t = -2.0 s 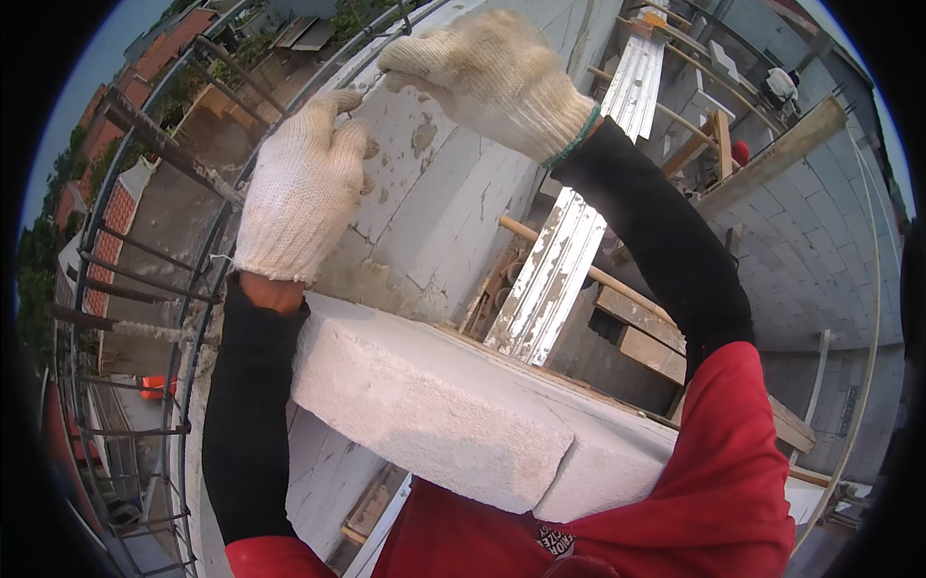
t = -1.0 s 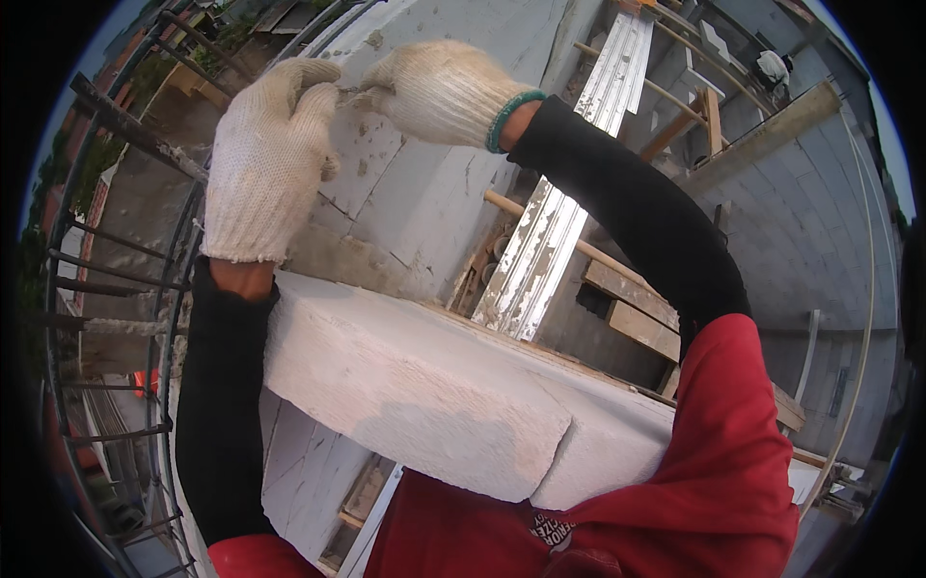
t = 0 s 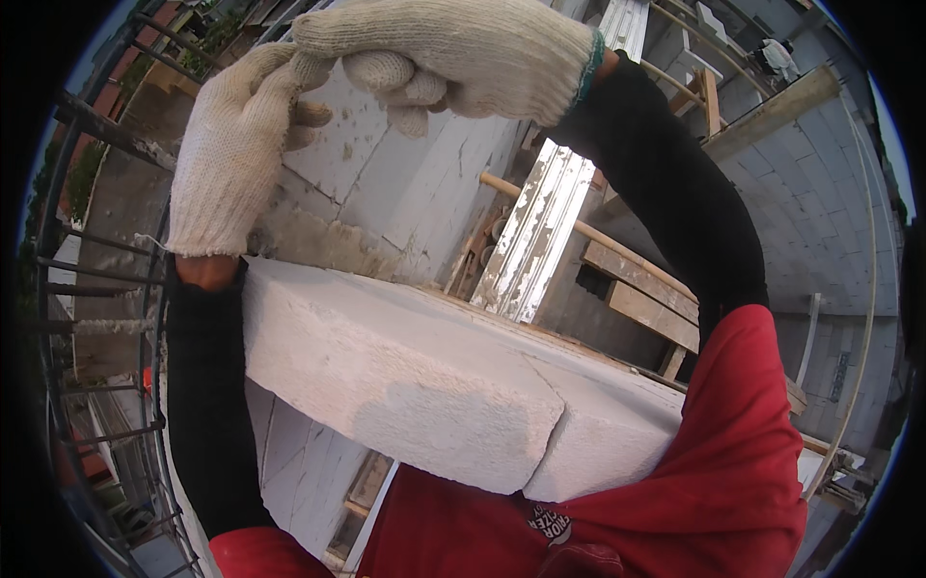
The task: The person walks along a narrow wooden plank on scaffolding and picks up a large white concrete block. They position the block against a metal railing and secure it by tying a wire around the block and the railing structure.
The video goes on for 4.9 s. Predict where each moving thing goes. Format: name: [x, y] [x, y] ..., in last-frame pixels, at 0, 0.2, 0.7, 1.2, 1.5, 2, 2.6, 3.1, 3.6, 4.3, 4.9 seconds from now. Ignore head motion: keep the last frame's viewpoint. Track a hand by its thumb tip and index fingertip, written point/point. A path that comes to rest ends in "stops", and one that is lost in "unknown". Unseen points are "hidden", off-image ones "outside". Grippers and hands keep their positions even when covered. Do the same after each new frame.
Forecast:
thin metal tie wire: [329, 92] [331, 95] [326, 48] [318, 55] [324, 52] [333, 47] [326, 79] [341, 64] [351, 91] [357, 69] [342, 100]
left hand: [297, 71]/[312, 60] [306, 83]/[311, 53] [310, 76]/[306, 71] [303, 78]/[308, 83] [311, 83]/[308, 64] [309, 83]/[316, 65] [310, 90]/[311, 55] [313, 93]/[322, 77] [322, 77]/[324, 73] [320, 90]/[317, 71] [314, 68]/[323, 62]
right hand: [340, 71]/[324, 90] [350, 106]/[345, 92] [364, 38]/[372, 25] [323, 18]/[331, 47] [253, 124]/[262, 117] [378, 60]/[359, 51] [370, 68]/[363, 83] [366, 32]/[356, 32] [379, 112]/[396, 111] [402, 66]/[402, 69] [365, 144]/[373, 154]

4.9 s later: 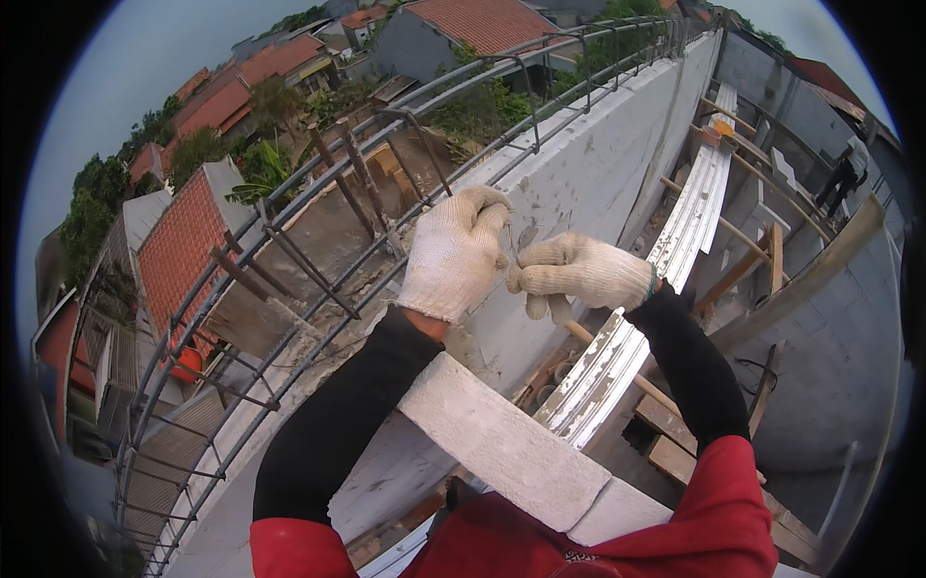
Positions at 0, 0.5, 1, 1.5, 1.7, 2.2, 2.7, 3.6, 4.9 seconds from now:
thin metal tie wire: [511, 243] [515, 222] [507, 211] [500, 217] [488, 215] [491, 228] [509, 226] [520, 228] [543, 222]
left hand: [501, 213]/[502, 207] [490, 229]/[493, 195] [492, 238]/[504, 213] [483, 233]/[492, 209] [486, 231]/[499, 206] [482, 243]/[494, 206] [490, 253]/[492, 202] [506, 244]/[506, 218] [514, 226]/[507, 216]
right hand: [521, 282]/[516, 287] [539, 226]/[533, 210] [523, 207]/[525, 203] [522, 215]/[530, 174] [518, 237]/[509, 208] [510, 233]/[505, 239] [536, 223]/[532, 206] [539, 239]/[537, 230] [609, 235]/[599, 226]

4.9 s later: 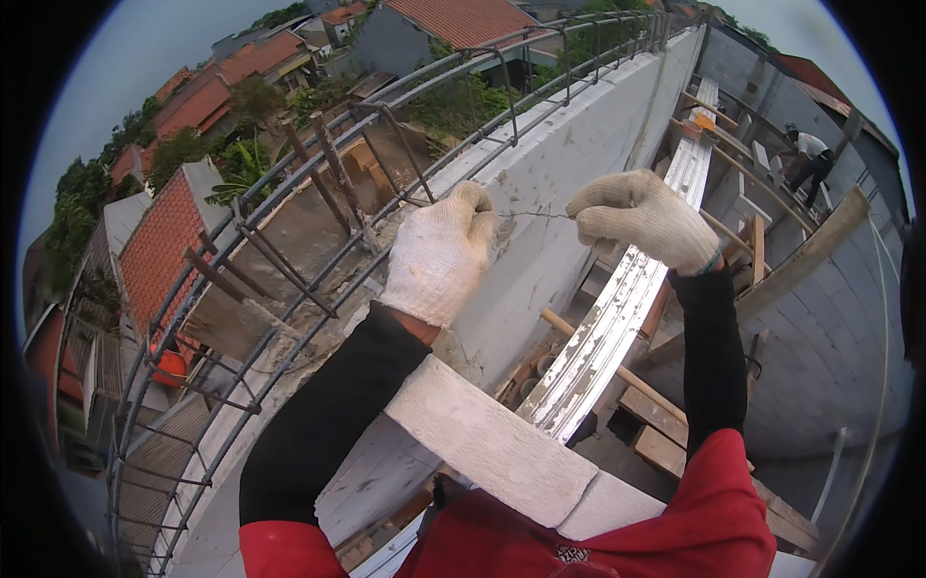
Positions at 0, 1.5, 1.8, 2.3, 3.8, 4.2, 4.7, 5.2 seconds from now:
thin metal tie wire: [518, 214] [543, 221] [532, 223] [520, 203] [534, 205] [540, 210] [540, 210] [536, 232]
left hand: [488, 219]/[481, 209] [535, 232]/[534, 215] [530, 235]/[528, 227] [520, 200]/[517, 205] [516, 221]/[521, 198] [531, 224]/[526, 211] [535, 223]/[528, 220] [530, 244]/[522, 232]
right hand: [585, 226]/[575, 217] [557, 198]/[543, 215] [548, 221]/[541, 225] [537, 222]/[537, 212] [565, 202]/[549, 188] [574, 185]/[555, 189] [546, 211]/[541, 224] [556, 238]/[547, 232]

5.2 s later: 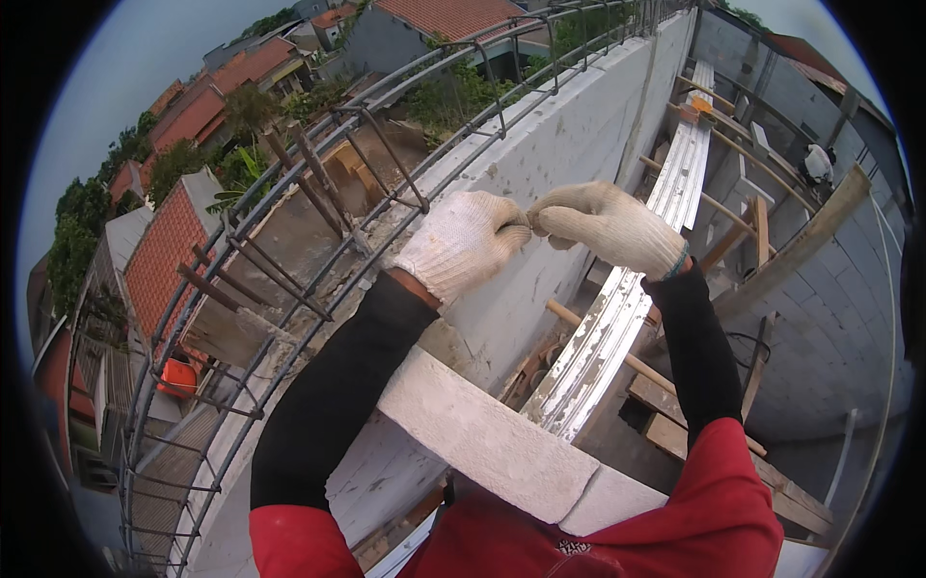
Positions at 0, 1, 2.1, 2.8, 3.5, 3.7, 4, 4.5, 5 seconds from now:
thin metal tie wire: [530, 223] [518, 186] [518, 224] [519, 228] [517, 235] [513, 245] [505, 195] [497, 219] [467, 208]
left hand: [523, 235]/[516, 223] [505, 192]/[516, 178] [486, 248]/[500, 219] [522, 252]/[522, 228] [510, 242]/[499, 226] [505, 248]/[503, 210] [468, 225]/[487, 175] [469, 219]/[480, 176] [456, 189]/[471, 169]
right hand: [550, 227]/[541, 222] [527, 205]/[527, 183] [545, 220]/[536, 215] [558, 230]/[528, 227] [535, 250]/[529, 234] [534, 253]/[531, 243] [535, 224]/[523, 210] [518, 216]/[511, 199] [525, 190]/[511, 203]

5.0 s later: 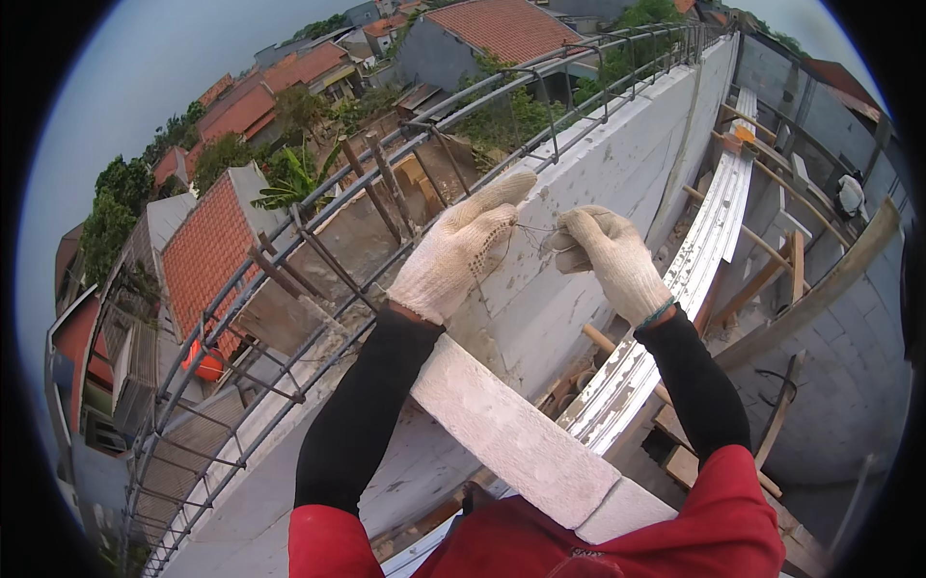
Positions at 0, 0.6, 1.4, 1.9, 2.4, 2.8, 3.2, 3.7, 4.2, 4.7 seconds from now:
thin metal tie wire: [517, 227] [527, 230] [522, 235] [531, 229] [527, 235] [537, 226] [532, 226] [525, 223] [536, 250] [528, 226]
left hand: [509, 208]/[523, 191] [517, 244]/[521, 233] [516, 253]/[525, 241] [518, 255]/[523, 228] [521, 264]/[534, 238] [527, 271]/[534, 231] [520, 264]/[529, 227] [524, 243]/[533, 222] [524, 249]/[532, 223] [528, 253]/[530, 245]
right hand: [571, 214]/[557, 225] [574, 209]/[559, 220] [532, 259]/[532, 243] [544, 235]/[538, 213] [535, 236]/[536, 229] [560, 227]/[564, 224] [548, 218]/[554, 232] [553, 236]/[541, 231] [547, 253]/[551, 241] [532, 206]/[547, 225]

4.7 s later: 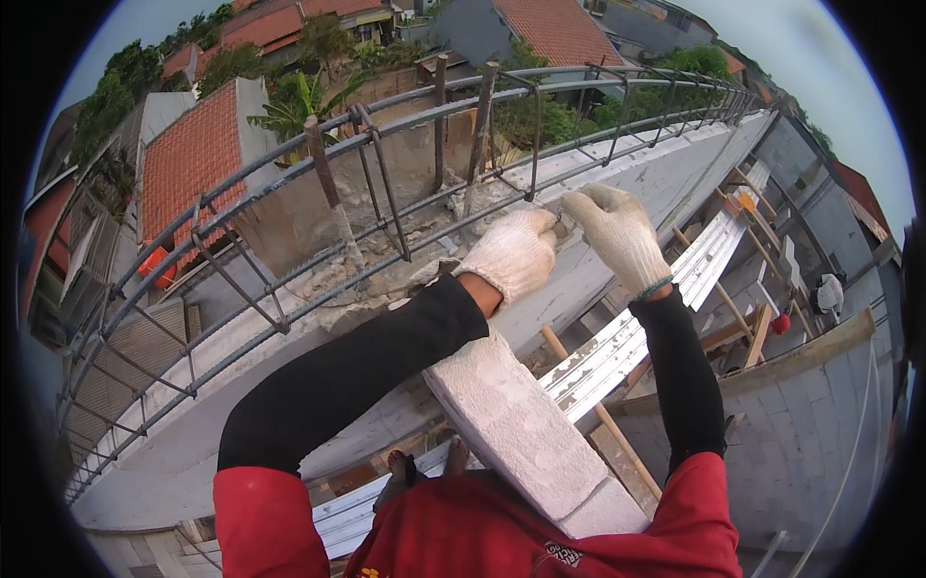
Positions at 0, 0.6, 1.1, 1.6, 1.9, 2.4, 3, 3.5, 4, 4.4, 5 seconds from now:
thin metal tie wire: [558, 214] [561, 220] [559, 222] [570, 223] [574, 205] [573, 214] [580, 200] [580, 213] [562, 219] stops
left hand: [553, 239]/[552, 233] [544, 236]/[551, 226] [545, 250]/[557, 222] [540, 246]/[544, 234] [547, 242]/[554, 236] [543, 246]/[553, 236] [550, 249]/[559, 243] [570, 205]/[557, 256] [550, 198]/[564, 236] [550, 204]/[560, 232] [554, 234]/[563, 227]
right hand: [572, 197]/[575, 220] [582, 218]/[575, 212] [579, 237]/[569, 221] [599, 244]/[602, 230] [598, 191]/[601, 180] [589, 226]/[595, 177] [671, 178]/[681, 126] [578, 217]/[570, 200] [596, 208]/[571, 214] [572, 219]/[559, 215] [592, 219]/[579, 210]

